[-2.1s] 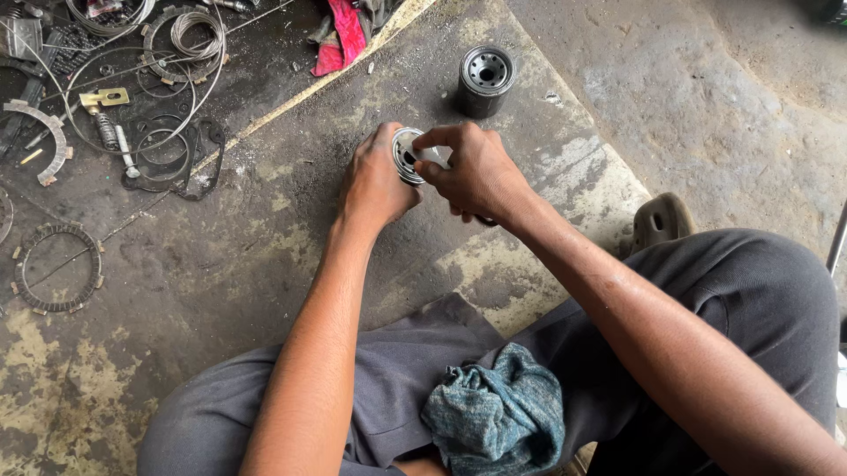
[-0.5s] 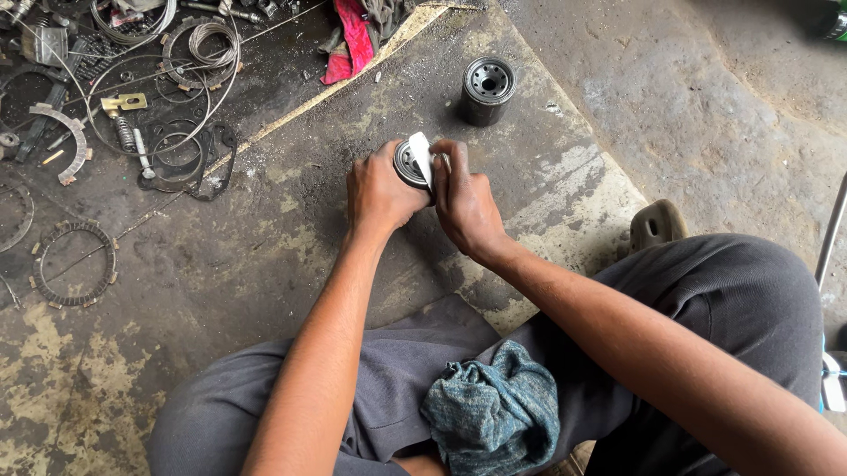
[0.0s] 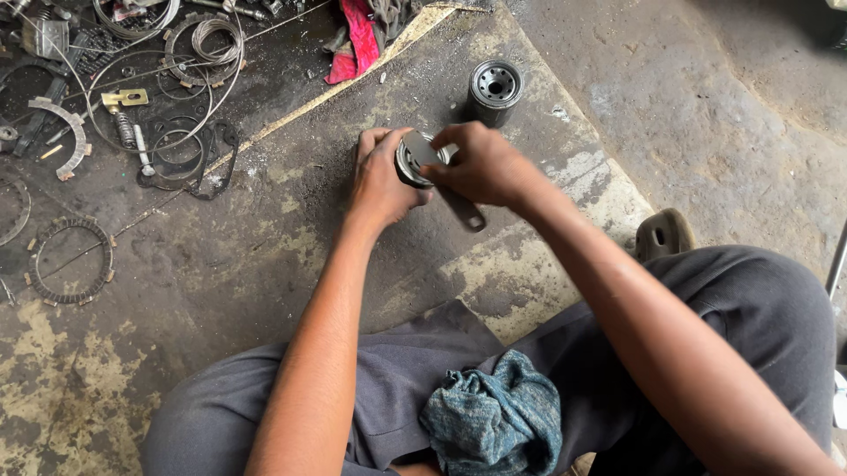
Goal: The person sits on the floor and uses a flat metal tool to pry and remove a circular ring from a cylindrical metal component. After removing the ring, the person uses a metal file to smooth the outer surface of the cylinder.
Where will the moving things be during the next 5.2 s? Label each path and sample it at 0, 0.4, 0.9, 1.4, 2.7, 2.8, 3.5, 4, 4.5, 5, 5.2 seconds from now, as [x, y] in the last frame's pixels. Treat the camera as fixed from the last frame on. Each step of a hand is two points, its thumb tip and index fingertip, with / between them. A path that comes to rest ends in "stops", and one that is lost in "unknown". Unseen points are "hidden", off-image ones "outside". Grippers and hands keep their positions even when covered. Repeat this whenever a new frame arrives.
flat metal blade tool: [446, 182] [460, 173] [456, 173] [455, 173] [452, 180] [453, 180] [457, 183] [469, 174] stops
left hand: [424, 194]/[406, 130] [429, 193]/[413, 125] [432, 193]/[416, 125] [432, 193]/[414, 123] [433, 190]/[419, 136] [429, 181]/[420, 133] [424, 171]/[421, 137] [441, 188]/[412, 139] [443, 176]/[419, 142] [438, 175]/[420, 148] [447, 185]/[422, 148]
right hand: [426, 171]/[434, 151] [446, 168]/[446, 164] [448, 166]/[444, 167] [444, 166]/[444, 162] [396, 187]/[443, 186] [394, 182]/[446, 184] [400, 177]/[452, 187] [426, 148]/[448, 181] [421, 149]/[450, 173] [432, 159]/[447, 165] [431, 168]/[445, 168]

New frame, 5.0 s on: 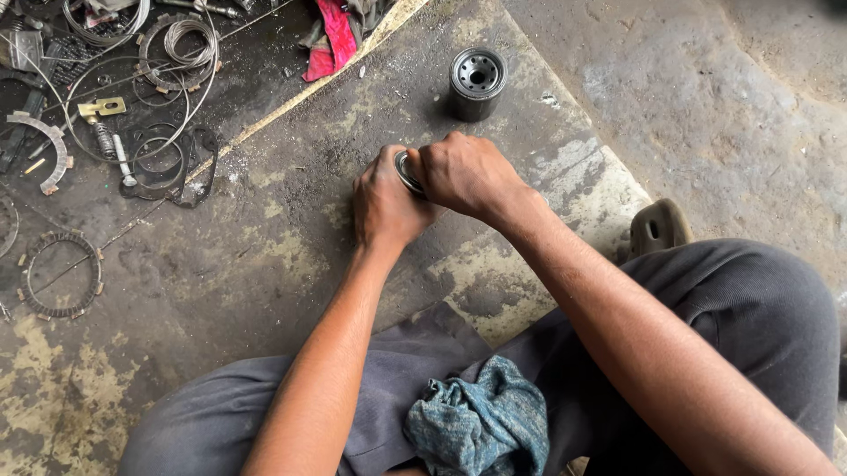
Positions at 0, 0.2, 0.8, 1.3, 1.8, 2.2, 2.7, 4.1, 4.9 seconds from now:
black cylindrical oil filter: [410, 173] [409, 175] [396, 171] [405, 182] [407, 176] [400, 151] [399, 151] [403, 154] [399, 147]
flat metal blade tool: [457, 178] [458, 180] [463, 182] [456, 189] [447, 181] [458, 165] [450, 163] [451, 182] [437, 172]
left hand: [425, 179]/[405, 153] [434, 189]/[407, 152] [433, 194]/[404, 154] [439, 202]/[405, 159] [430, 203]/[397, 159] [430, 171]/[376, 127] [438, 171]/[378, 132] [421, 177]/[380, 131] [409, 169]/[373, 132]
right hand: [417, 164]/[433, 169] [417, 173]/[431, 172] [408, 167]/[428, 174] [405, 168]/[431, 192] [414, 154]/[419, 165] [425, 164]/[425, 144] [417, 159]/[410, 158] [413, 188]/[411, 180] [409, 185]/[405, 161]

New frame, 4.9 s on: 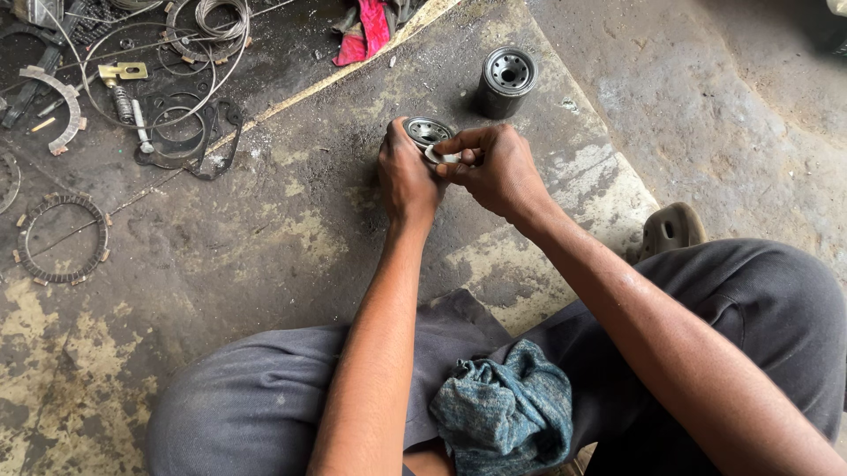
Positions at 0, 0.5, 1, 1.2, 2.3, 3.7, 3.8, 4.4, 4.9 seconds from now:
black cylindrical oil filter: [427, 138] [424, 135] [427, 133] [428, 134] [447, 143] [438, 132] [437, 132] [441, 134] [451, 136]
flat metal blade tool: [470, 163] [468, 160] [486, 144] [486, 150] [513, 194] [491, 151] [491, 151] [523, 162] [528, 148]
left hand: [435, 161]/[404, 121] [434, 156]/[403, 121] [456, 149]/[416, 123] [457, 151]/[413, 116] [452, 174]/[434, 122] [458, 156]/[416, 113] [461, 153]/[417, 113] [460, 146]/[426, 122] [463, 161]/[429, 113]
right hand: [442, 173]/[440, 150] [434, 174]/[436, 150] [455, 135]/[452, 134] [452, 140]/[452, 139] [461, 166]/[462, 167] [459, 140]/[457, 138] [462, 139]/[458, 137] [473, 130]/[459, 129] [483, 119]/[480, 106]

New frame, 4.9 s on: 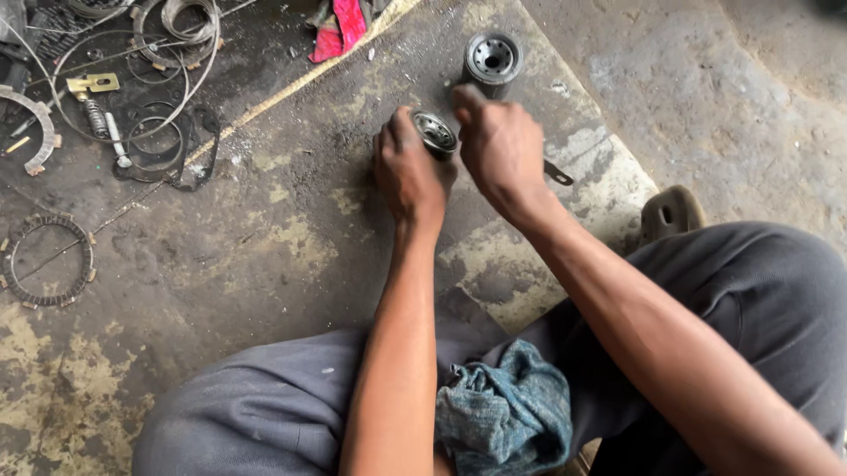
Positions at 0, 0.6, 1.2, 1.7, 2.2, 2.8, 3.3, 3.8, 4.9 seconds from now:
black cylindrical oil filter: [434, 134] [430, 132] [432, 133] [432, 133] [420, 134] [421, 152] [421, 152] [421, 152] [437, 158]
flat metal blade tool: [513, 141] [484, 130] [489, 147] [491, 150] [493, 146] [487, 154] [504, 177] [502, 194] [490, 202]
left hand: [449, 159]/[410, 111] [447, 156]/[411, 109] [439, 137]/[413, 111] [437, 140]/[412, 109] [442, 148]/[413, 112] [425, 157]/[412, 142] [428, 170]/[417, 172] [430, 164]/[421, 174] [464, 180]/[398, 122]
right hand: [465, 114]/[462, 101] [449, 136]/[448, 129] [454, 130]/[454, 142] [449, 134]/[454, 132] [442, 131]/[456, 126] [428, 149]/[443, 125] [453, 147]/[470, 107] [476, 158]/[467, 137] [468, 168]/[482, 153]

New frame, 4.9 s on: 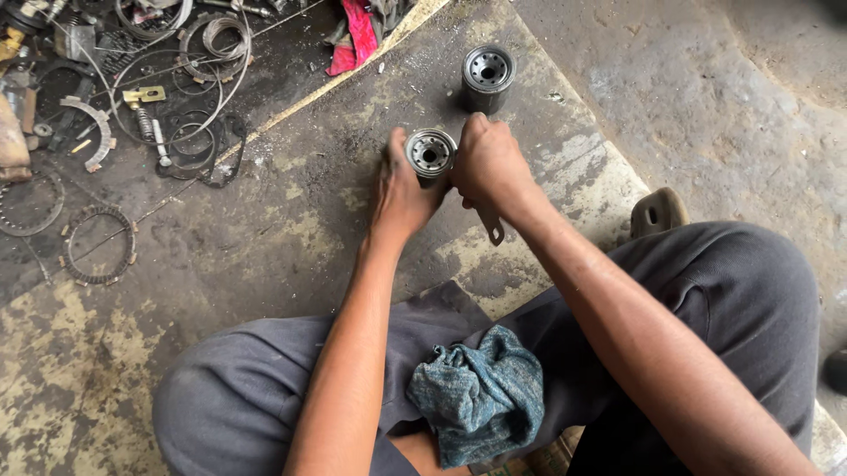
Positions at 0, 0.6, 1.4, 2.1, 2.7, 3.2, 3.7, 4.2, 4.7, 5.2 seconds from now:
black cylindrical oil filter: [430, 153] [423, 143] [427, 146] [424, 151] [417, 145] [418, 146] [416, 148] [409, 149] [410, 144] [412, 137]
flat metal blade tool: [479, 194] [490, 187] [487, 177] [490, 148] stops
left hand: [455, 174]/[395, 122] [450, 159]/[401, 131] [448, 168]/[412, 123] [441, 174]/[417, 124] [444, 150]/[404, 124] [447, 162]/[383, 133] [429, 180]/[411, 127] [426, 181]/[411, 123] [431, 160]/[392, 118] [433, 147]/[381, 113]
right hand: [459, 163]/[472, 150] [458, 148]/[462, 144] [448, 137]/[447, 138] [441, 129]/[434, 112] [439, 125]/[426, 113] [446, 128]/[436, 116] [435, 123]/[431, 120] [432, 124]/[425, 117] [438, 122]/[426, 110] [442, 121]/[436, 122]

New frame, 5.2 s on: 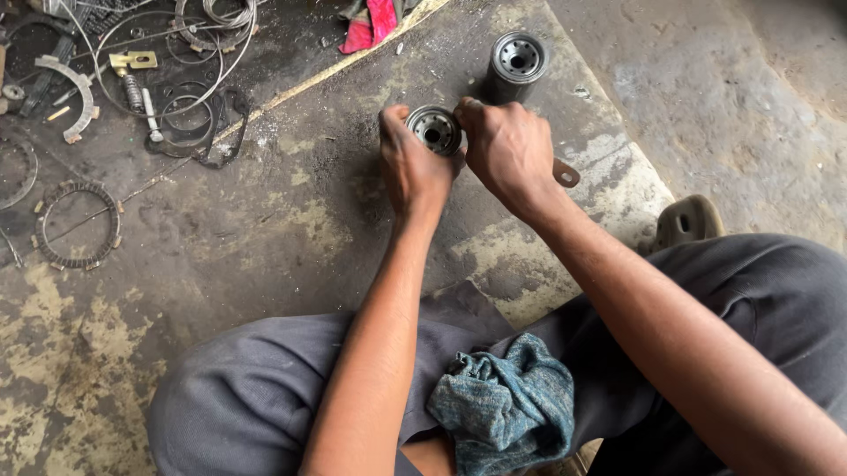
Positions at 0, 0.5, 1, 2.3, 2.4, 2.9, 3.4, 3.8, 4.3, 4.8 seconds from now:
left hand: [454, 144]/[401, 104] [446, 149]/[405, 114] [438, 163]/[417, 84] [445, 143]/[412, 98] [446, 151]/[408, 97] [456, 149]/[419, 104] [450, 156]/[426, 105] [448, 154]/[429, 105] [453, 140]/[423, 91] [447, 143]/[434, 96]
right hand: [471, 118]/[462, 118] [467, 120]/[459, 110] [461, 114]/[450, 103] [460, 115]/[453, 94] [461, 112]/[456, 101] [455, 109]/[452, 99] [459, 118]/[456, 109] [458, 119]/[457, 110] [471, 107]/[466, 98] [464, 106]/[463, 96]

